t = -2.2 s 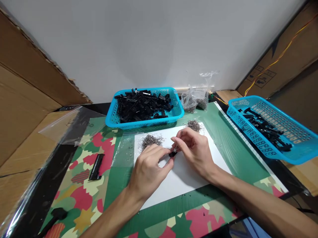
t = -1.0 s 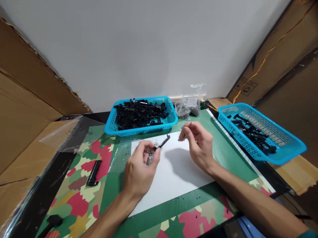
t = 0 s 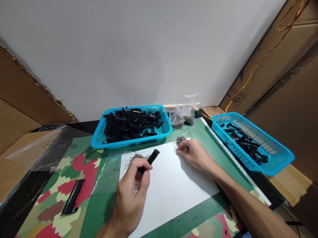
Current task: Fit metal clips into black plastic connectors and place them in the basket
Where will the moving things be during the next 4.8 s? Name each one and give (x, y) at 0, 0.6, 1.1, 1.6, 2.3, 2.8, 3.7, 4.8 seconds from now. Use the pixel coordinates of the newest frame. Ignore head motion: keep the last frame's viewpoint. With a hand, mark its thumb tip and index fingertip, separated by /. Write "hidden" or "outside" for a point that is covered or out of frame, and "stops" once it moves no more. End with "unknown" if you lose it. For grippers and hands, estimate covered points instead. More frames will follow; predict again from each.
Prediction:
black plastic connector: (150, 161) (155, 163) (159, 165) (155, 164) (157, 166) (152, 165) (171, 174) (172, 178)
thin metal pin tool: hidden hidden hidden (170, 163) (170, 164) (179, 164) hidden hidden
left hand: (146, 170)/(150, 168) (153, 175)/(164, 173) (156, 176)/(166, 177) (163, 174)/(165, 172) (163, 173)/(164, 176) (161, 170)/(159, 177) (175, 186)/(183, 185) (176, 191)/(183, 198)
right hand: (179, 152)/(178, 153) (177, 154)/(176, 156) (174, 152)/(177, 155) (163, 170)/(166, 172) (163, 172)/(166, 175) (162, 172)/(162, 172) (170, 161)/(172, 164) (172, 169)/(175, 175)

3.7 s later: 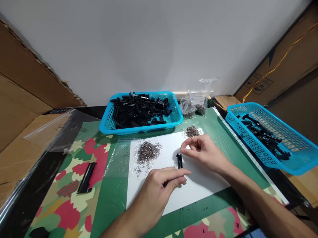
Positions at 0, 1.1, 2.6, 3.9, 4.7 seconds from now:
black plastic connector: (180, 163) (181, 167) (182, 165) (179, 156) (258, 121)
left hand: (184, 175)/(192, 175) (186, 180)/(192, 188) (183, 181)/(185, 195) (173, 172)/(182, 179) (176, 165)/(177, 173)
right hand: (180, 150)/(181, 153) (180, 158)/(184, 164) (176, 147)/(176, 152) (188, 146)/(180, 148) (253, 117)/(249, 120)

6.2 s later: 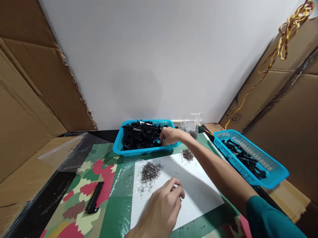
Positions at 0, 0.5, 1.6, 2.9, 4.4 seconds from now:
black plastic connector: hidden (171, 154) (170, 170) (172, 169) (180, 181)
left hand: (177, 196)/(183, 203) (167, 168)/(166, 162) (169, 172)/(165, 164) (176, 174)/(175, 182) (186, 192)/(186, 201)
right hand: (164, 145)/(163, 144) (174, 145)/(175, 151) (181, 173)/(177, 173) (178, 180)/(177, 177) (182, 174)/(183, 178)

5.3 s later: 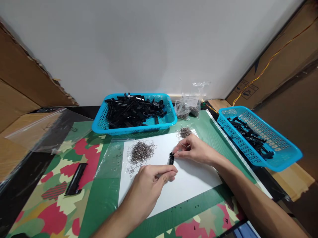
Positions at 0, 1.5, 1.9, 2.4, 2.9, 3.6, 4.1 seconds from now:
black plastic connector: (170, 161) (173, 161) (173, 160) (172, 159) (168, 153) stops
left hand: (174, 172)/(176, 179) (174, 173)/(177, 182) (174, 170)/(175, 180) (176, 172)/(176, 175) (171, 165)/(171, 165) (171, 165)/(174, 165) (167, 161)/(169, 170)
right hand: (175, 154)/(174, 157) (174, 148)/(174, 151) (173, 148)/(172, 152) (192, 125)/(189, 129) (185, 141)/(184, 143) (181, 144)/(182, 147) (170, 168)/(168, 170)

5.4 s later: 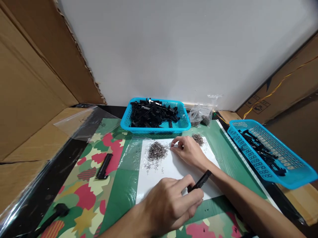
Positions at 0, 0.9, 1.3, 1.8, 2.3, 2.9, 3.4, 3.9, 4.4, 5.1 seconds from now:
black plastic connector: (200, 182) (195, 174) (197, 174) (191, 164) (168, 144) (173, 145) (172, 144) (176, 147) (174, 149) (172, 151)
thin metal pin tool: hidden hidden hidden hidden (182, 147) (178, 161) (183, 164) (190, 166) (189, 174) (193, 171)
left hand: (192, 199)/(199, 201) (190, 187)/(196, 194) (190, 188)/(197, 195) (186, 178)/(194, 180) (173, 150)/(172, 157) (173, 151)/(173, 160) (173, 151)/(173, 161) (172, 155)/(175, 159) (171, 162)/(168, 150) (170, 165)/(162, 167)
right hand: (172, 147)/(171, 148) (174, 152)/(172, 154) (172, 150)/(172, 151) (174, 148)/(174, 150) (175, 158)/(178, 156) (180, 159)/(174, 158) (182, 156)/(176, 159) (182, 155)/(179, 158) (184, 159)/(179, 165) (180, 163)/(176, 164)

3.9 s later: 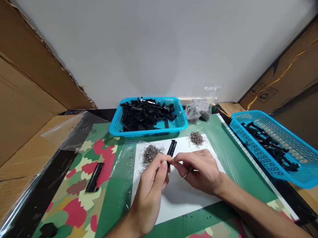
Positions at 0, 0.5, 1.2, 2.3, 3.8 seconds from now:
black plastic connector: (171, 152) (167, 156) (166, 159) (177, 157) (177, 166)
thin metal pin tool: (186, 175) (185, 186) (189, 184) hidden (181, 152)
left hand: (166, 163)/(171, 166) (165, 171)/(161, 159) (163, 176)/(154, 179) (171, 164)/(173, 157) (169, 168)/(174, 171)
right hand: (177, 163)/(174, 166) (179, 168)/(174, 175) (174, 174)/(168, 176) (182, 160)/(179, 159) (178, 157)/(182, 171)

